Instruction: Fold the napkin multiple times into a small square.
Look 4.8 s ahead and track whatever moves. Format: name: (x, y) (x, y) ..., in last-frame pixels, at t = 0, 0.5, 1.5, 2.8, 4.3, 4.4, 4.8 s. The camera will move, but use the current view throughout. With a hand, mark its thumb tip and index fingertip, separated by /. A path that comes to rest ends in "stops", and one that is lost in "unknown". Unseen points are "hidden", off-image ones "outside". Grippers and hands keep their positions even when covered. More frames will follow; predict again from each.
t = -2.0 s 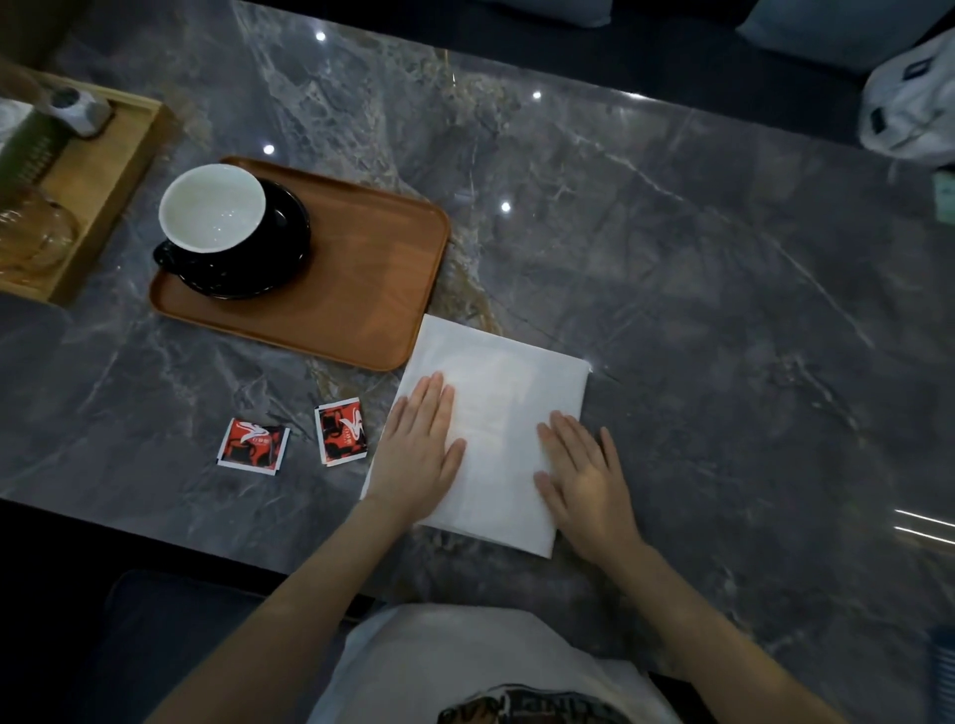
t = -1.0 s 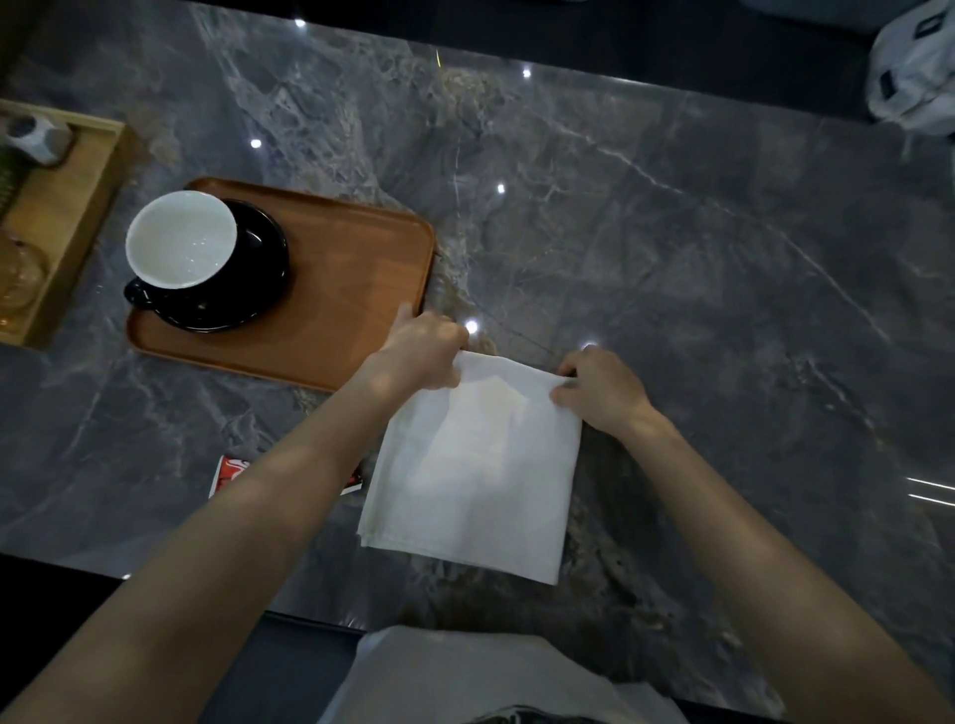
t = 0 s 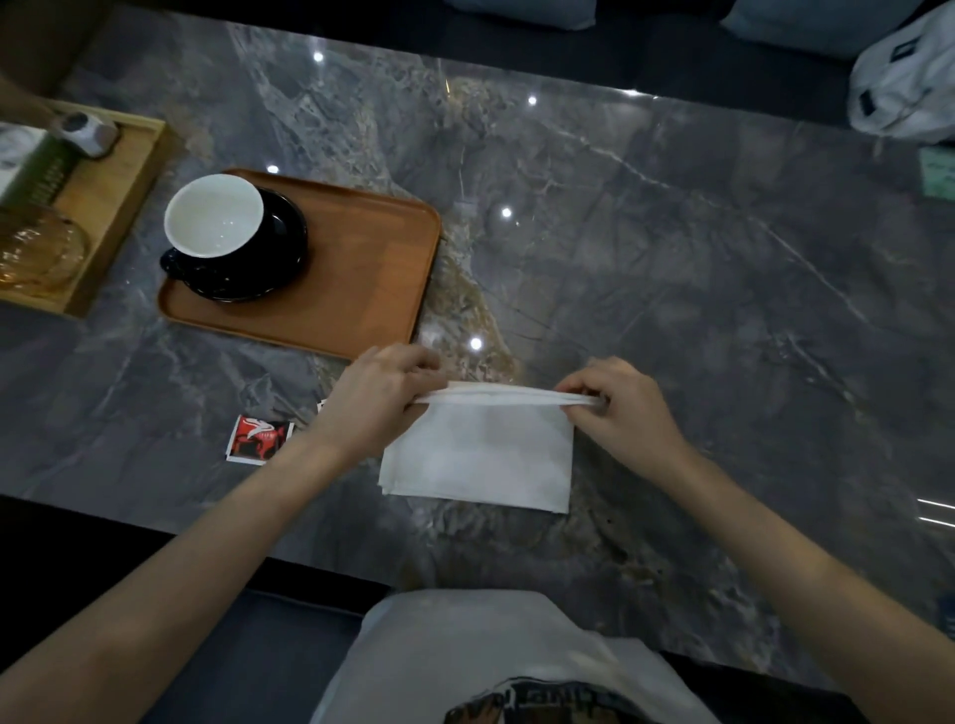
white napkin: (482, 442) (483, 449) (478, 449) (480, 454) (450, 445) (447, 447) (436, 454)
left hand: (422, 401)/(438, 392) (400, 467)/(417, 455) (472, 446)/(466, 407) (469, 471)/(448, 439) (473, 473)/(481, 476) (475, 478)/(478, 478) (451, 470)/(450, 482)
right hand: (571, 407)/(557, 398) (566, 482)/(546, 456) (480, 443)/(491, 394) (566, 441)/(566, 415) (517, 401)/(485, 386) (494, 414)/(472, 415) (453, 400)/(473, 421)

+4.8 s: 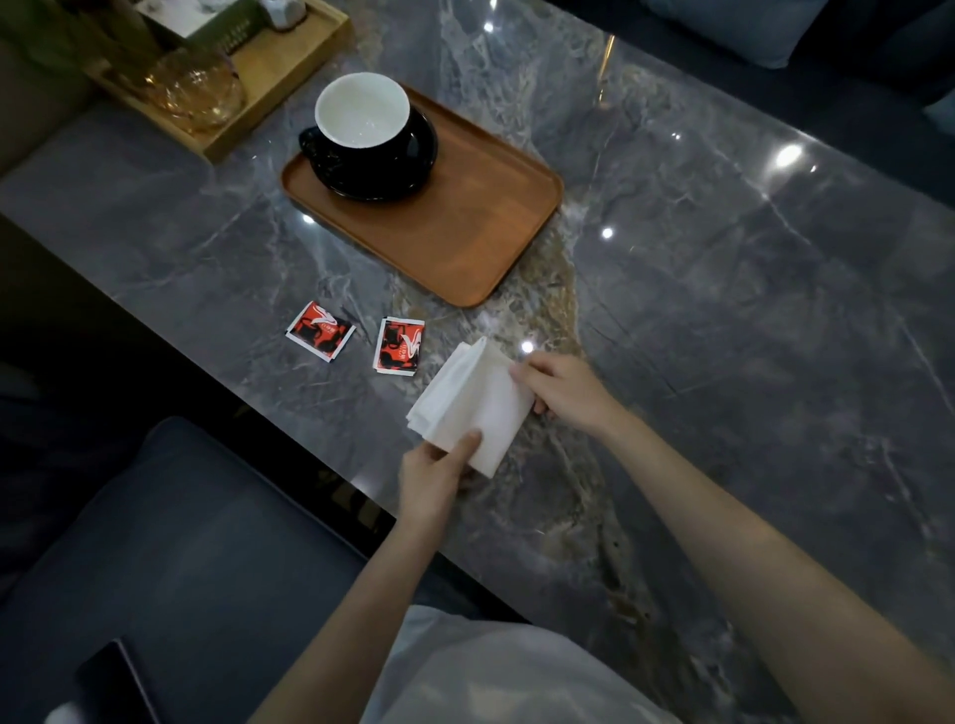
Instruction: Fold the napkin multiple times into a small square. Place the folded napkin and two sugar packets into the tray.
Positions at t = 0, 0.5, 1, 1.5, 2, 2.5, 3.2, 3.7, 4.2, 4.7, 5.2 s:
white napkin: (476, 406) (471, 406) (470, 408) (470, 411) (470, 403) (476, 408) (480, 409) (480, 409) (482, 422) (486, 377) (455, 217)
left hand: (485, 426)/(477, 440) (448, 411)/(461, 446) (443, 404)/(426, 392) (436, 391)/(425, 399) (435, 389)/(427, 393) (456, 397)/(459, 355) (455, 395)/(457, 349) (460, 401)/(456, 362) (451, 425)/(462, 380) (467, 368)/(454, 349) (428, 185)/(432, 196)
right hand: (512, 363)/(523, 389) (495, 357)/(521, 388) (475, 339)/(491, 337) (457, 340)/(460, 345) (484, 372)/(492, 347) (466, 405)/(500, 374) (468, 465)/(490, 414) (514, 385)/(518, 362) (484, 393)/(507, 396) (511, 354)/(502, 350) (504, 195)/(495, 192)

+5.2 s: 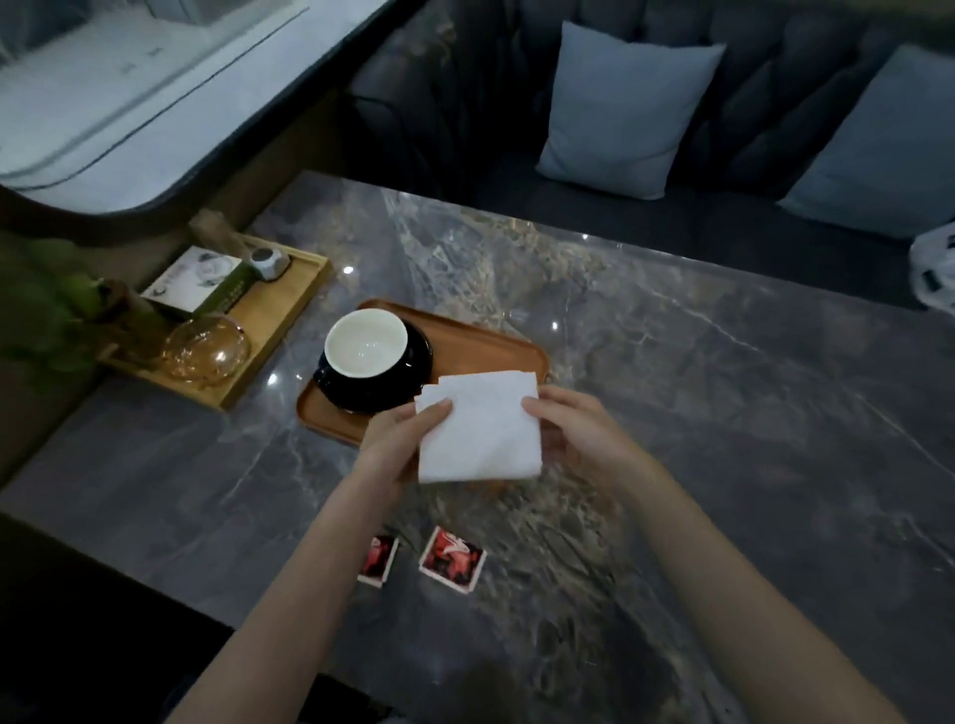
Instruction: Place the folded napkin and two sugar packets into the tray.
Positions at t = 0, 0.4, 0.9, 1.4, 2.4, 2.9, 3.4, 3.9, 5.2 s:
white napkin: (479, 427) (488, 375) (502, 373) stops
red and black sugar packet: (375, 558) (375, 558) (375, 558) (375, 558) (375, 558) (365, 555) (383, 510) (424, 457) (467, 460)
red and black sugar packet: (452, 560) (452, 560) (452, 560) (452, 560) (452, 560) (444, 558) (470, 491) (468, 454) hidden
left hand: (450, 407)/(453, 412) (464, 346)/(461, 343) (465, 349)/(462, 359) (471, 340)/(460, 340) (372, 511)/(378, 488) (358, 568)/(366, 537) (373, 505)/(382, 493) (420, 449)/(419, 432) (464, 442)/(460, 430)
right hand: (520, 403)/(511, 401) (523, 368)/(523, 366) (534, 359)/(532, 371) (535, 358)/(539, 364) (449, 547)/(459, 530) (447, 577)/(457, 541) (478, 485)/(477, 474) (477, 443)/(476, 432) (479, 454)/(481, 436)

